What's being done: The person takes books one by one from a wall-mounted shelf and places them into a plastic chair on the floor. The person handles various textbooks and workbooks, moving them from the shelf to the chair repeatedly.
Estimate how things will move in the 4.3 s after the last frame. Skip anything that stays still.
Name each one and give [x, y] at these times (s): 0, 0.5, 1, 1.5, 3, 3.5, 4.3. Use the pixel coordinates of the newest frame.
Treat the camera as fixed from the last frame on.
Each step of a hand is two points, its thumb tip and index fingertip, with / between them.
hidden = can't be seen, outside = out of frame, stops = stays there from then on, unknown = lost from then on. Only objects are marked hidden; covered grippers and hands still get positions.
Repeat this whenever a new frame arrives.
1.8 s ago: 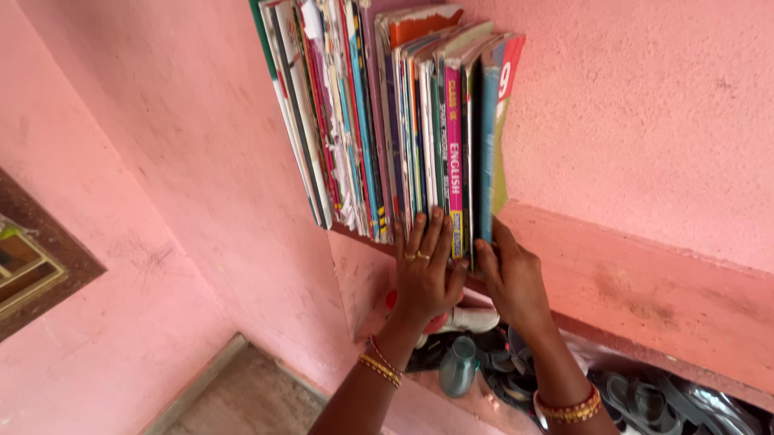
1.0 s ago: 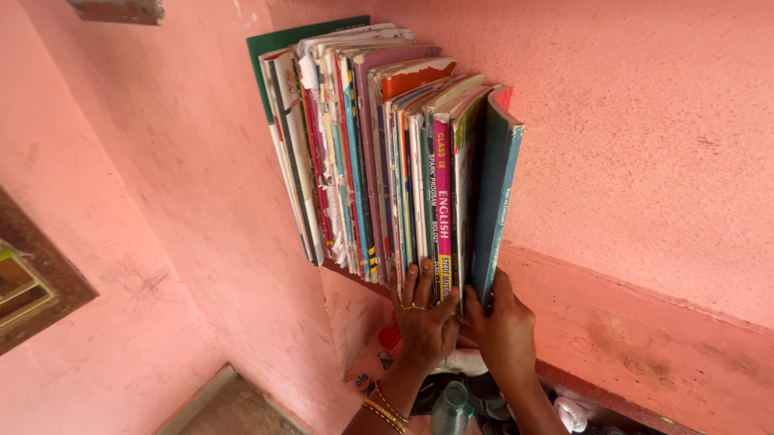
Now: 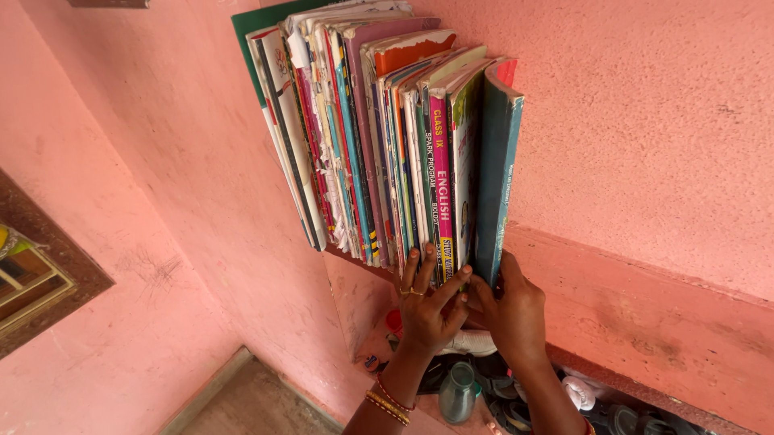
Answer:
green and blue Words and Expressions workbook: [497, 179] [486, 181] [468, 186] [462, 193] [320, 316] [202, 420] outside
left hand: [458, 291]/[467, 269] [461, 292]/[465, 265] [465, 312]/[456, 273] [468, 315]/[454, 299] outside outside outside
right hand: [474, 276]/[489, 261] [468, 286]/[485, 253] [468, 298]/[471, 273] [480, 290]/[477, 280] [456, 338]/[450, 294] [289, 430]/outside outside

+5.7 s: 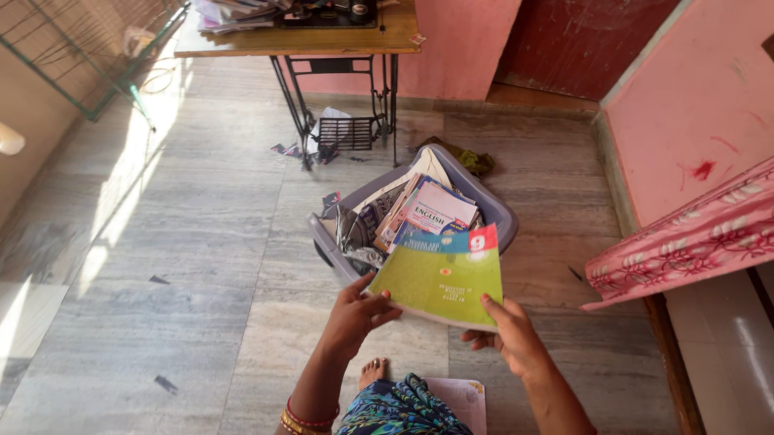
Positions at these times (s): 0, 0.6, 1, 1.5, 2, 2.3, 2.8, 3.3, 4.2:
green and blue Words and Expressions workbook: [443, 277] [437, 213] stops
left hand: [385, 292]/[375, 275] [400, 226]/[380, 202] [423, 233]/[408, 205] [443, 273]/[437, 241] [531, 367]/[543, 309] outside outside unknown
right hand: [486, 296]/[470, 302] [501, 254]/[505, 248] [482, 282]/[488, 271] [477, 315]/[485, 304] outside/[558, 422] outside unknown

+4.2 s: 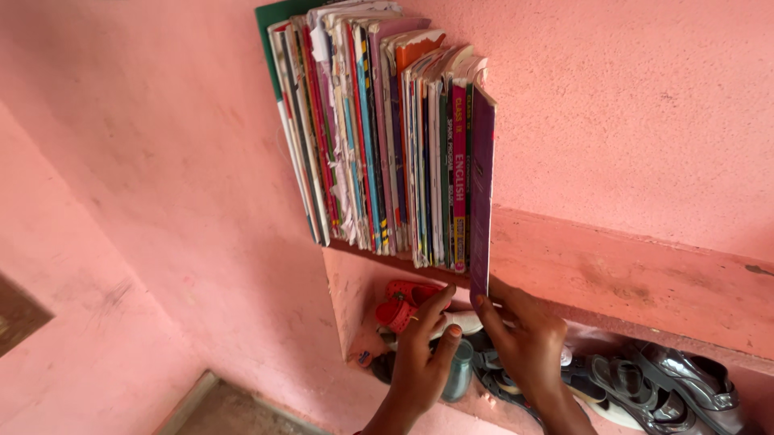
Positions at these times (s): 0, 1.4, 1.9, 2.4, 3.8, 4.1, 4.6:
purple illustrated Hindi textbook: [481, 193] outside hidden hidden hidden hidden hidden
left hand: [461, 324]/[451, 286] outside unknown
right hand: [482, 301]/[487, 280] outside outside unknown

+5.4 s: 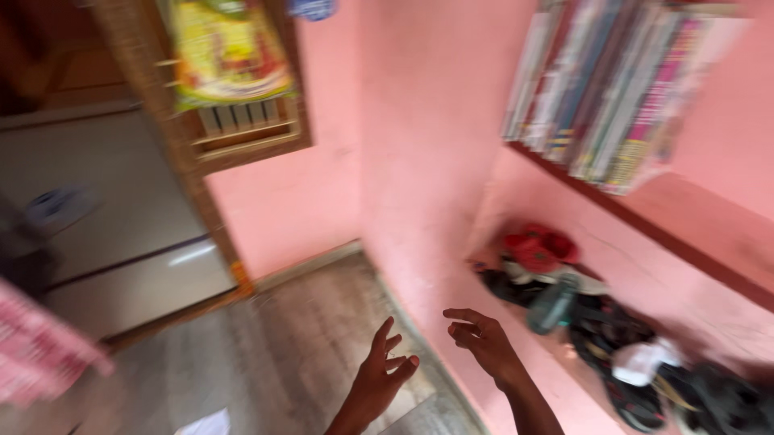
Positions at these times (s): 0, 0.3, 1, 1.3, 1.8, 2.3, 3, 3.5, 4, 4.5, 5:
white Economics book with green spine: [677, 109] [677, 109] [677, 109] [677, 109] [683, 106] [676, 109] [678, 113] [674, 116] [664, 120] [666, 114] [633, 120]
left hand: [416, 357]/[388, 320] [517, 346]/[497, 300] [621, 196]/[597, 130] [645, 172]/[608, 116] [635, 174]/[613, 129] [633, 173]/[611, 130] [633, 174]/[609, 130] [632, 175]/[609, 131] [630, 172]/[607, 128] [640, 199]/[627, 153] [611, 218]/[595, 200]
right hand: [453, 332]/[445, 316] [545, 321]/[539, 306] [665, 214]/[673, 203] [635, 196]/[652, 178] [625, 192]/[649, 173] [620, 194]/[641, 185] [619, 197]/[638, 201] [621, 199]/[637, 204] [619, 207]/[627, 208] [603, 213]/[625, 198] [585, 249]/[600, 233]

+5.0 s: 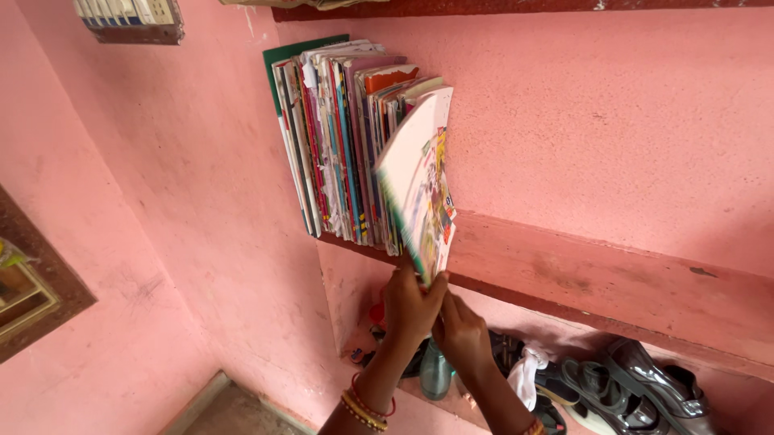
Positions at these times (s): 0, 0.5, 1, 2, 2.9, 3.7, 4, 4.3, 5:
white Economics book with green spine: [418, 187] [357, 300] [324, 406] hidden hidden hidden hidden hidden hidden
left hand: [443, 276]/[424, 261] [400, 382]/[391, 351] outside unknown
right hand: [436, 310]/[441, 291] [429, 364]/[441, 327] [416, 413]/[408, 397] outside unknown

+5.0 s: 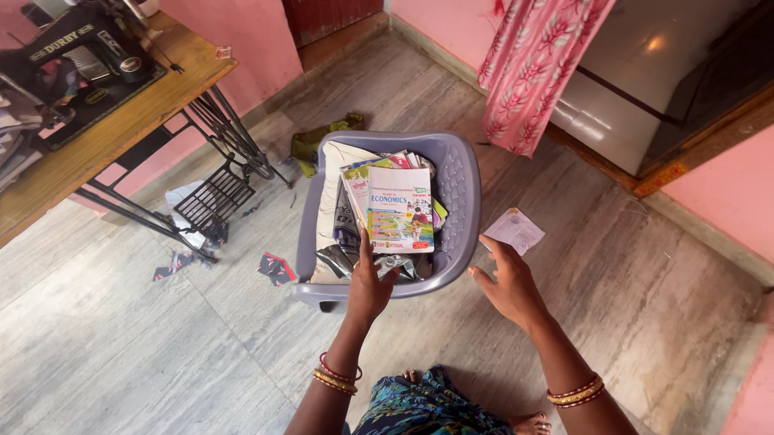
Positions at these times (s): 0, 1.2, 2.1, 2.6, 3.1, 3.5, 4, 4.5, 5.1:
left hand: [397, 272]/[358, 231] [567, 361]/[577, 288] outside outside unknown
right hand: [471, 269]/[481, 235] [564, 315]/[573, 286] outside outside unknown

